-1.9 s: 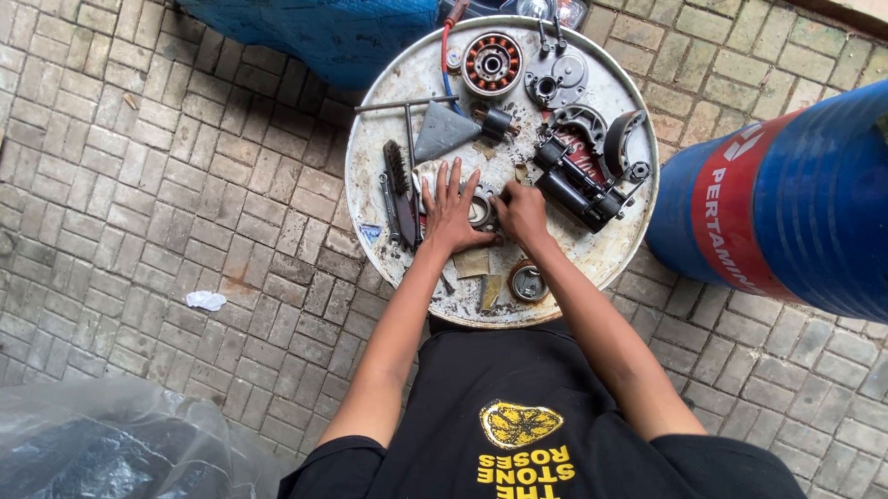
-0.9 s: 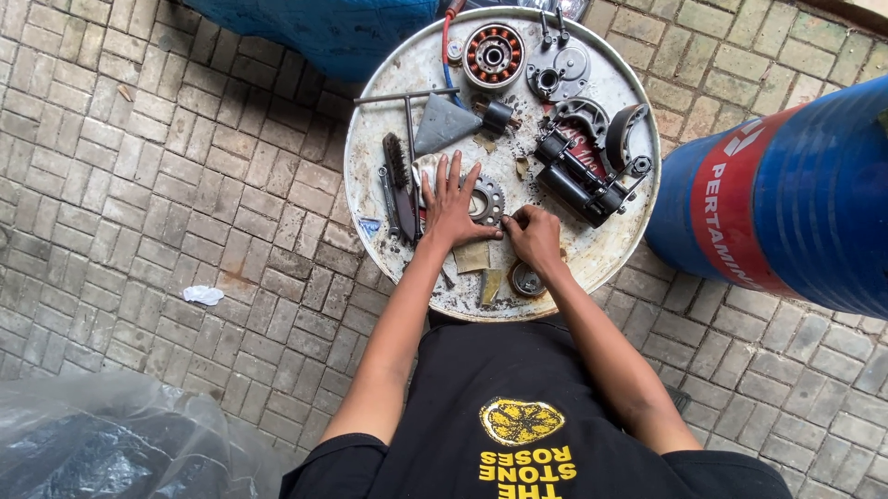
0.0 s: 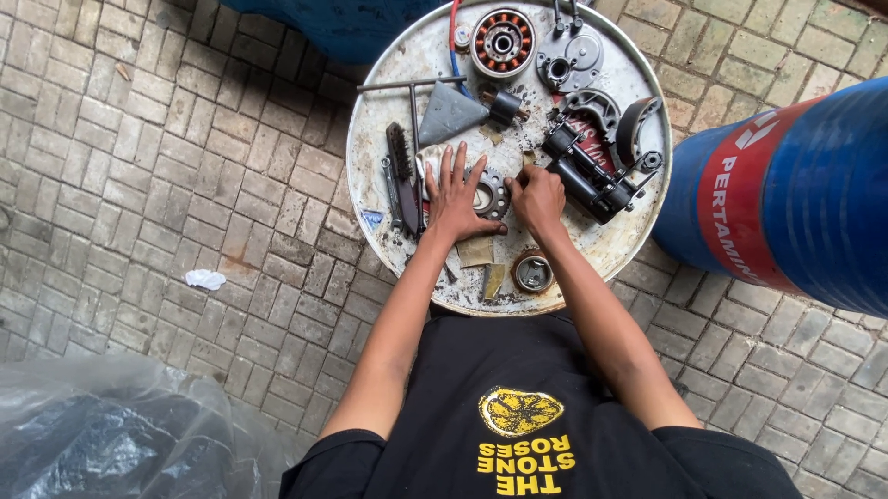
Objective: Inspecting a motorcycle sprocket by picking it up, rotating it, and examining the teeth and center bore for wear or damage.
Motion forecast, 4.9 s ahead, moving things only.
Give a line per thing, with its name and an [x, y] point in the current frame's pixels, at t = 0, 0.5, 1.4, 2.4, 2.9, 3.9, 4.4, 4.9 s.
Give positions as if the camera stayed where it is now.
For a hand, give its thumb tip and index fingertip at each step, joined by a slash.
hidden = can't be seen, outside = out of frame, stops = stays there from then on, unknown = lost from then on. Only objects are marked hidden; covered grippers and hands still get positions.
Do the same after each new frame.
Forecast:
small dark sandpaper piece: [509, 182] [510, 199] [509, 191] [509, 199] [509, 180] [508, 187] [509, 201] [512, 195]
right hand: [506, 181]/[513, 186] [502, 201]/[510, 206] [503, 195]/[509, 201] [502, 200]/[511, 206] [504, 181]/[512, 187] [501, 192]/[508, 198] [506, 203]/[513, 210] [507, 196]/[517, 202]

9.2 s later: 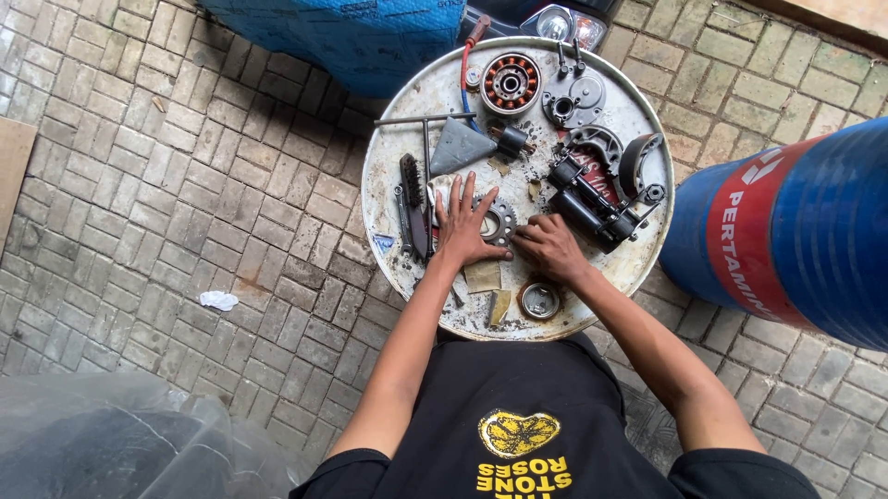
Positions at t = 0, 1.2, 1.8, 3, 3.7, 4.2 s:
steel sprocket gear with holes: [488, 225] [488, 225] [491, 223] [492, 225] [488, 221] [506, 218]
left hand: [509, 254]/[496, 189] [509, 253]/[497, 189] [513, 257]/[496, 191] [512, 257]/[487, 197] [504, 245]/[483, 191] [505, 223]/[494, 161]
right hand: [520, 243]/[513, 238] [520, 237]/[515, 231] [554, 228]/[551, 223] [542, 245]/[542, 221] [534, 239]/[534, 235] [540, 222]/[553, 226]

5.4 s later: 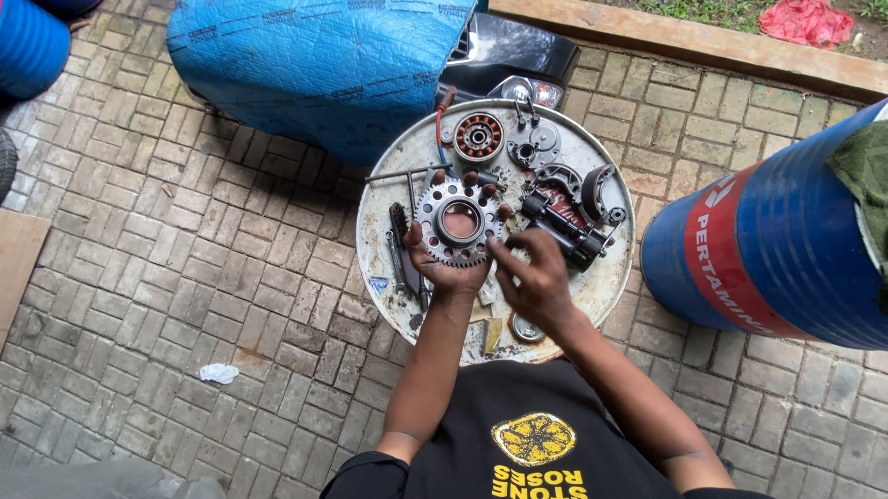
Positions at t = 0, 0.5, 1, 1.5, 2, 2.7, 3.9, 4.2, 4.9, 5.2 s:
steel sprocket gear with holes: [459, 222] [447, 232] [455, 234] [456, 236] [456, 234] [457, 236] [450, 236] stops
small dark sandpaper piece: [493, 243] [484, 266] [479, 255] [482, 255] [474, 265] [501, 241] [480, 232] [489, 235] [493, 253] [484, 259]
left hand: [410, 217]/[443, 170] [404, 234]/[424, 183] [417, 240]/[431, 188] [419, 244]/[435, 188] [419, 243]/[434, 190] [418, 241]/[437, 188] [413, 240]/[425, 190] [408, 239]/[429, 189] [408, 243]/[428, 188] [410, 249]/[430, 193]
right hand: [502, 256]/[487, 243] [495, 270]/[484, 272] [492, 262]/[479, 255] [495, 264]/[481, 261] [486, 275]/[475, 272] [513, 248]/[506, 243] [471, 287]/[476, 240] [490, 262]/[488, 237] [492, 254]/[501, 261] [480, 261]/[502, 275]

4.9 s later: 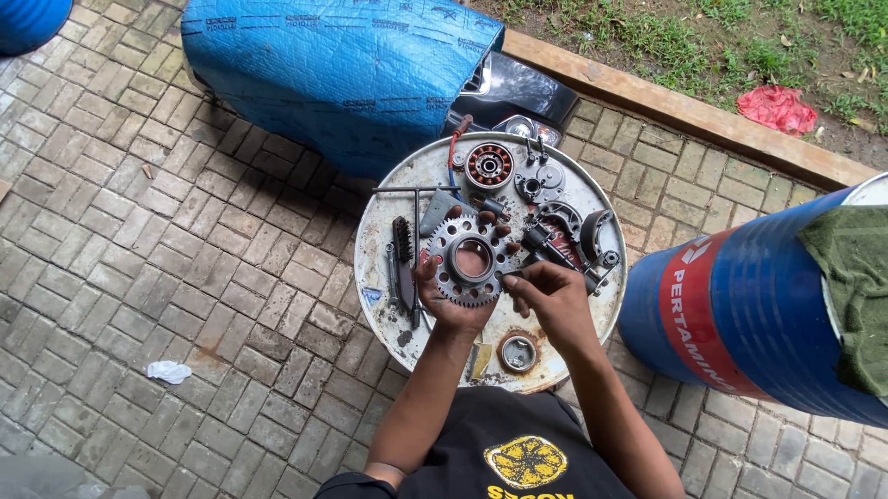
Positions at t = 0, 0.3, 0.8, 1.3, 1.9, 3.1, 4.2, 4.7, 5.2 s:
steel sprocket gear with holes: [470, 261] [471, 263] [468, 260] [475, 255] [470, 256] [464, 260] [480, 248] [499, 251] [521, 260]
small dark sandpaper piece: [506, 279] [496, 284] [496, 284] [504, 267] [501, 271] [506, 282] [495, 271] [507, 277] [538, 281]
left hand: [429, 258]/[454, 208] [431, 264]/[455, 213] [430, 259]/[453, 210] [431, 249]/[462, 206] [431, 256]/[460, 223] [422, 254]/[449, 209] [445, 225]/[485, 202] [471, 219]/[513, 207] [484, 230]/[528, 216]
right hand: [506, 280]/[513, 288] [492, 285]/[511, 302] [489, 284]/[505, 294] [499, 268]/[507, 284] [497, 269]/[502, 287] [507, 281]/[511, 271] [501, 275]/[497, 275] [506, 280]/[508, 275] [537, 283]/[542, 281]

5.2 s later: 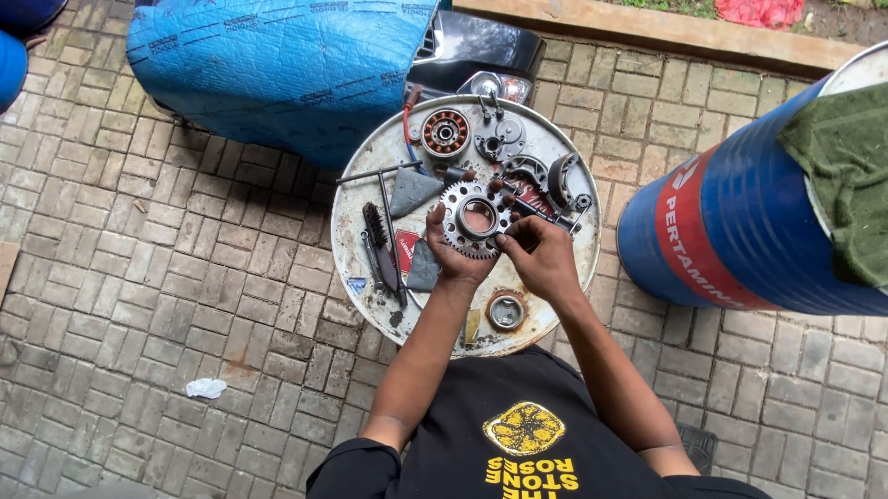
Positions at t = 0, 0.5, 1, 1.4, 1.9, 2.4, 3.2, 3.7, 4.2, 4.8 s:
small dark sandpaper piece: [499, 236] [505, 225] [488, 245] [492, 244] [488, 238] [488, 233] [486, 237] [480, 242] [504, 221] [520, 220]
left hand: [433, 196]/[476, 173] [441, 209]/[458, 168] [429, 217]/[446, 173] [431, 216]/[441, 170] [436, 209]/[454, 170] [434, 216]/[444, 173] [434, 213]/[450, 171] [432, 211]/[451, 169] [432, 212]/[459, 165] [430, 205]/[477, 173]
right hand: [499, 238]/[503, 235] [508, 228]/[506, 218] [485, 247]/[489, 230] [490, 246]/[501, 244] [496, 242]/[488, 241] [499, 237]/[486, 236] [498, 238]/[485, 241] [493, 243]/[480, 247] [515, 219]/[503, 216] [523, 227]/[525, 214]

